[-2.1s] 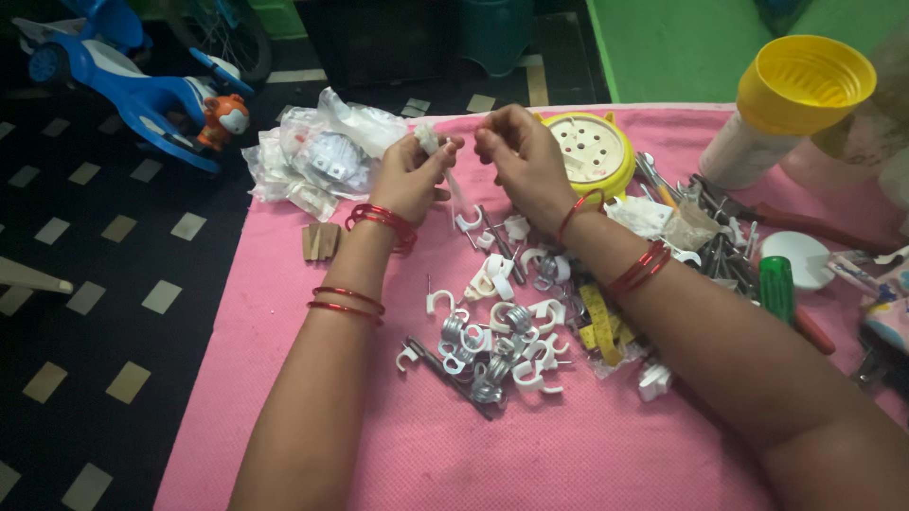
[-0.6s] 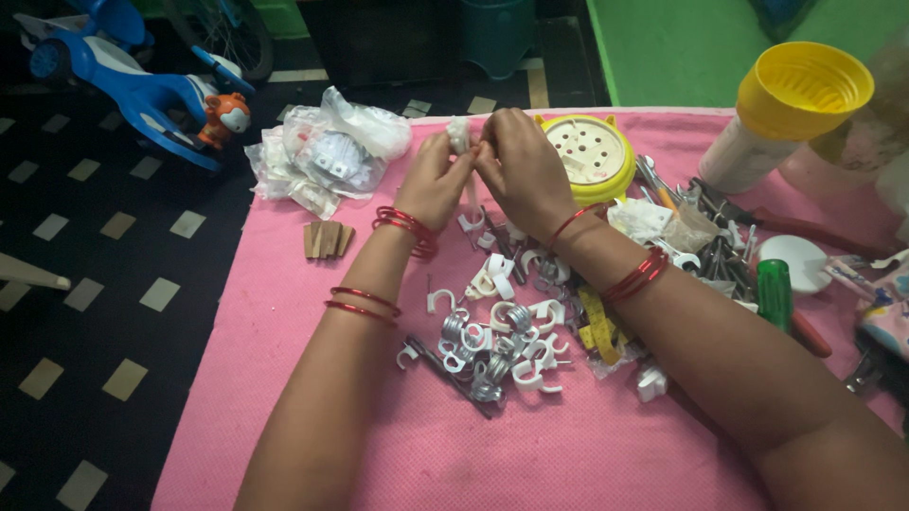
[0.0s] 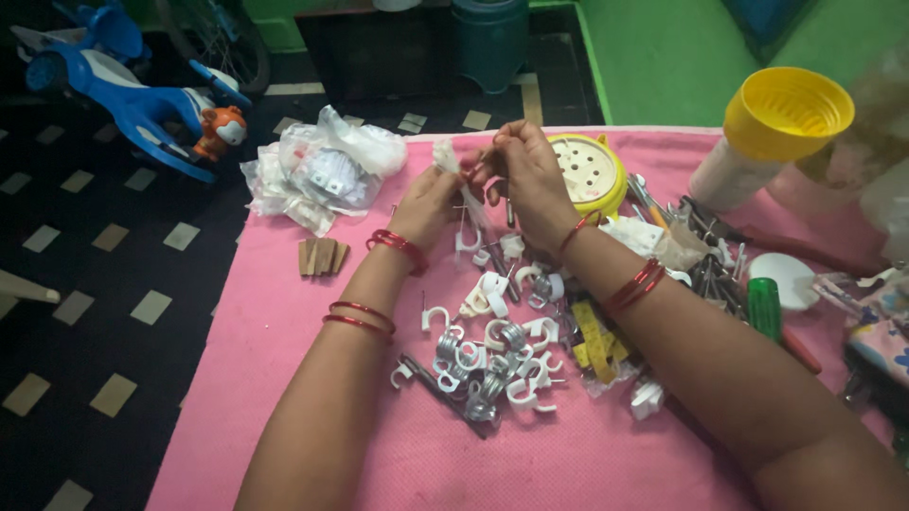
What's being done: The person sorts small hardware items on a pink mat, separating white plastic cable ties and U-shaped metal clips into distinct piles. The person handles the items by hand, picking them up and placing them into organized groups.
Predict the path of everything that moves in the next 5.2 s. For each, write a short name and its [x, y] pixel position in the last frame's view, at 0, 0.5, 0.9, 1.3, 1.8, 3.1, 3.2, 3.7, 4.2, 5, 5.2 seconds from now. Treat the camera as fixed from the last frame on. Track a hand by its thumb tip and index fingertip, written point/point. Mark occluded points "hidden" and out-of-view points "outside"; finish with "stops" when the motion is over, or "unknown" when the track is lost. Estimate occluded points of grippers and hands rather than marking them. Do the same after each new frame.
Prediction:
bundle of white plastic cable ties: [459, 177] [464, 163] [485, 150] [493, 144] [465, 121] [470, 113] [473, 113] [463, 109] [495, 142] [507, 168] [494, 167]
left hand: [454, 177]/[471, 169] [463, 150]/[475, 152] [497, 154]/[504, 150] [493, 151]/[502, 141] [464, 123]/[468, 114] [465, 113]/[475, 95] [468, 117]/[476, 98] [458, 109]/[466, 89] [501, 148]/[504, 129] [513, 165]/[517, 152] [493, 156]/[501, 149]
right hand: [504, 136]/[499, 139] [504, 112]/[498, 118] [516, 95]/[513, 106] [522, 86]/[520, 96] [474, 188]/[505, 170] [505, 136]/[516, 121] [498, 134]/[509, 120] [509, 159]/[519, 146] [531, 111]/[541, 102] [497, 107]/[480, 53] [487, 137]/[470, 102]

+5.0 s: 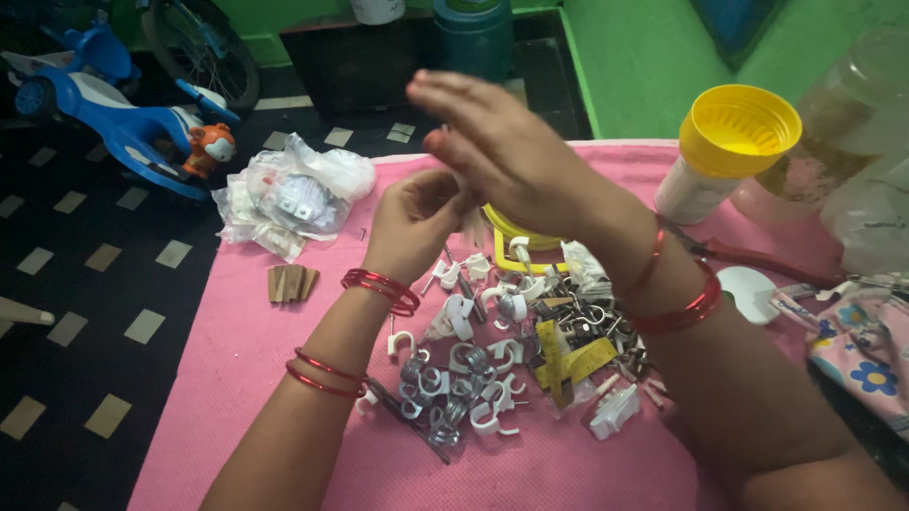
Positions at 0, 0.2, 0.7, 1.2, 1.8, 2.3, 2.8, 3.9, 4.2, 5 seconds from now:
bundle of white plastic cable ties: [466, 196] [455, 194] [450, 184] [460, 189] [457, 196] [455, 201] [440, 187] [442, 179] [438, 184] [452, 208]
left hand: [471, 193]/[476, 180] [453, 184]/[462, 176] [455, 173]/[464, 164] [462, 185]/[474, 173] [465, 189]/[473, 173] [457, 183]/[465, 170] [449, 177]/[450, 159] [441, 176]/[445, 160] [435, 177]/[444, 167] [452, 198]/[458, 190]
right hand: [437, 146]/[420, 92] [437, 172]/[421, 136] [470, 154]/[484, 148] [448, 144]/[427, 92] [459, 150]/[446, 137] [441, 159]/[424, 129] [463, 166]/[468, 159] [465, 149]/[476, 147] [466, 158]/[477, 153] [451, 154]/[442, 132]

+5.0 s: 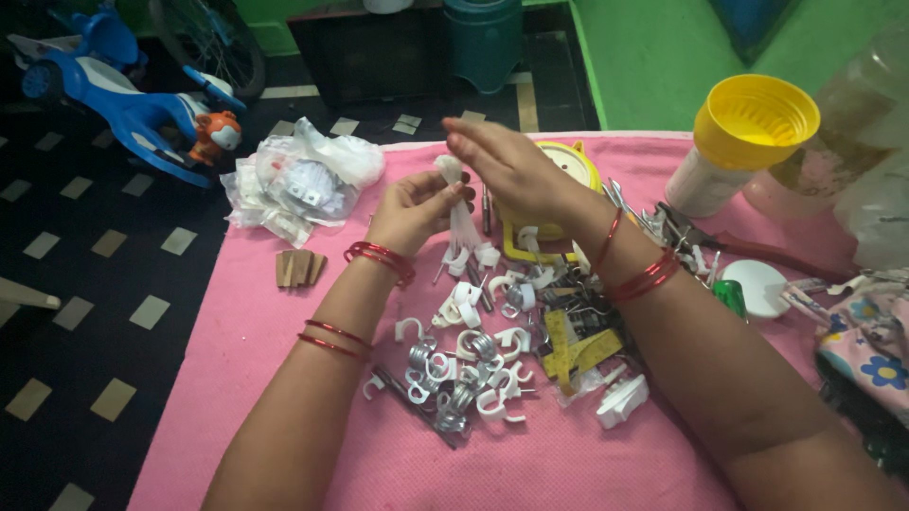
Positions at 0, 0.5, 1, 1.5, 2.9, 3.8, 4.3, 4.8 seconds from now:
bundle of white plastic cable ties: [457, 199] [459, 205] [439, 190] [444, 187] [410, 162] [413, 164] [417, 189] [412, 167]
left hand: [457, 188]/[463, 181] [454, 186]/[463, 179] [431, 179]/[443, 171] [434, 172]/[445, 167] [399, 148]/[402, 143] [398, 151]/[404, 144] [416, 163]/[418, 160] [413, 166]/[428, 164]
right hand: [457, 143]/[448, 122] [456, 148]/[436, 141] [456, 171]/[461, 168] [463, 166]/[469, 161] [463, 145]/[465, 147] [447, 194]/[456, 184] [462, 166]/[449, 129] [438, 186]/[444, 173]

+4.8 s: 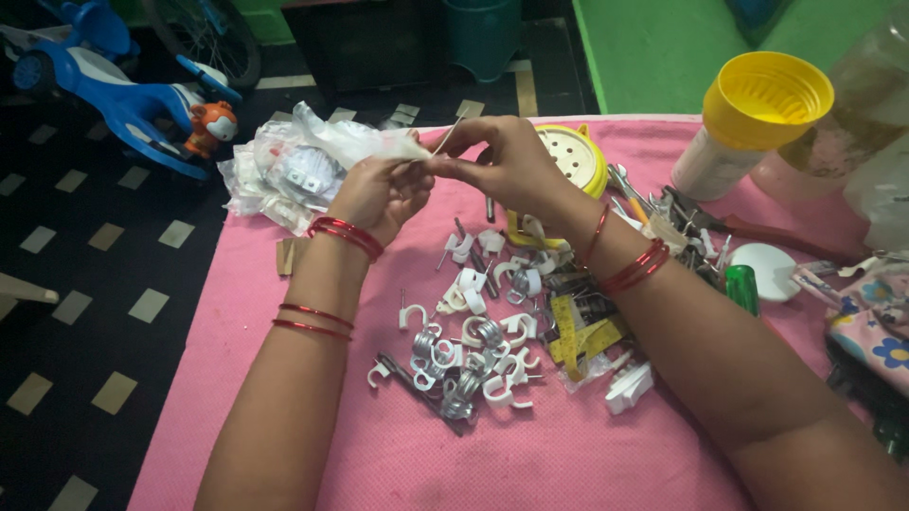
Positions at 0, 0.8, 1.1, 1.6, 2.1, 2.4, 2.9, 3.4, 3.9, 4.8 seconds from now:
bundle of white plastic cable ties: [408, 150] [425, 164] [427, 163] [432, 164] [430, 160] [438, 165] [433, 158] [428, 164] [428, 166] [421, 151]
left hand: [408, 149]/[424, 148] [435, 163]/[436, 159] [438, 163]/[439, 156] [443, 174]/[445, 170] [441, 167]/[445, 164] [422, 171]/[449, 170] [442, 171]/[448, 161] [440, 168]/[441, 170] [433, 171]/[440, 167] [425, 160]/[431, 143]
right hand: [435, 170]/[440, 157] [454, 173]/[456, 156] [457, 166]/[456, 151] [450, 143]/[454, 107] [457, 174]/[462, 173] [477, 174]/[470, 165] [478, 167]/[469, 160] [472, 167]/[463, 163] [472, 170]/[461, 164] [459, 156]/[453, 141]

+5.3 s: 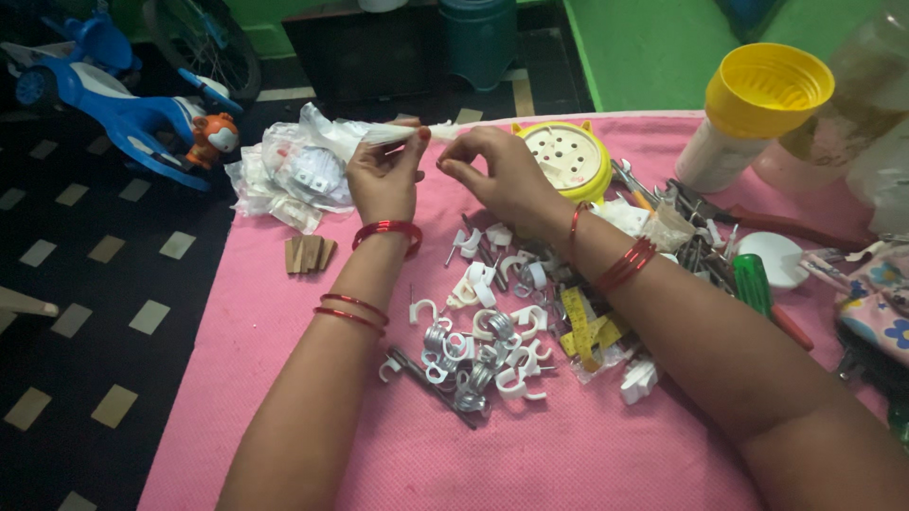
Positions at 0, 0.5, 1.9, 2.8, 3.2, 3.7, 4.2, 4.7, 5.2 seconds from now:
bundle of white plastic cable ties: [409, 135] [437, 140] [433, 141] [431, 144] [428, 148] [426, 152] [424, 156] [431, 150] [437, 144]
left hand: [424, 132]/[412, 124] [447, 148]/[447, 138] [438, 144]/[439, 142] [442, 147]/[448, 147] [438, 157]/[445, 150] [442, 173]/[438, 165] [420, 163]/[415, 152] [425, 160]/[419, 132] [416, 148]/[400, 117]
right hand: [445, 169]/[445, 163] [471, 109]/[478, 109] [461, 131]/[461, 139] [468, 130]/[473, 136] [467, 130]/[476, 136] [460, 188]/[421, 145] [452, 163]/[456, 155] [449, 159]/[460, 154] [453, 155]/[464, 159]

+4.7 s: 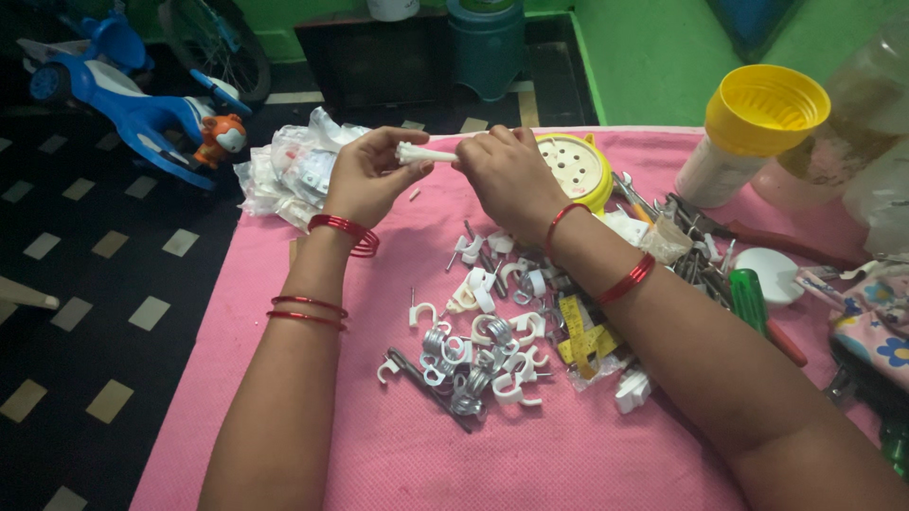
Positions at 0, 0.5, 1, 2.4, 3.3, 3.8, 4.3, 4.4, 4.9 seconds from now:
bundle of white plastic cable ties: [438, 156] [443, 151] [457, 174] [465, 188] [461, 170] [430, 143] [427, 175] [424, 170] [413, 183]
left hand: [431, 165]/[426, 138] [423, 153]/[409, 123] [451, 187]/[449, 176] [462, 199]/[460, 192] [439, 174]/[442, 164] [407, 188]/[411, 175] [393, 170]/[395, 169] [382, 170]/[382, 166] [407, 206]/[399, 200]
right hand: [455, 165]/[466, 161] [459, 162]/[469, 166] [462, 159]/[467, 157] [463, 171]/[465, 168] [451, 172]/[458, 165] [431, 143]/[438, 140] [429, 201]/[433, 203] [431, 201]/[426, 194] [484, 191]/[464, 177]

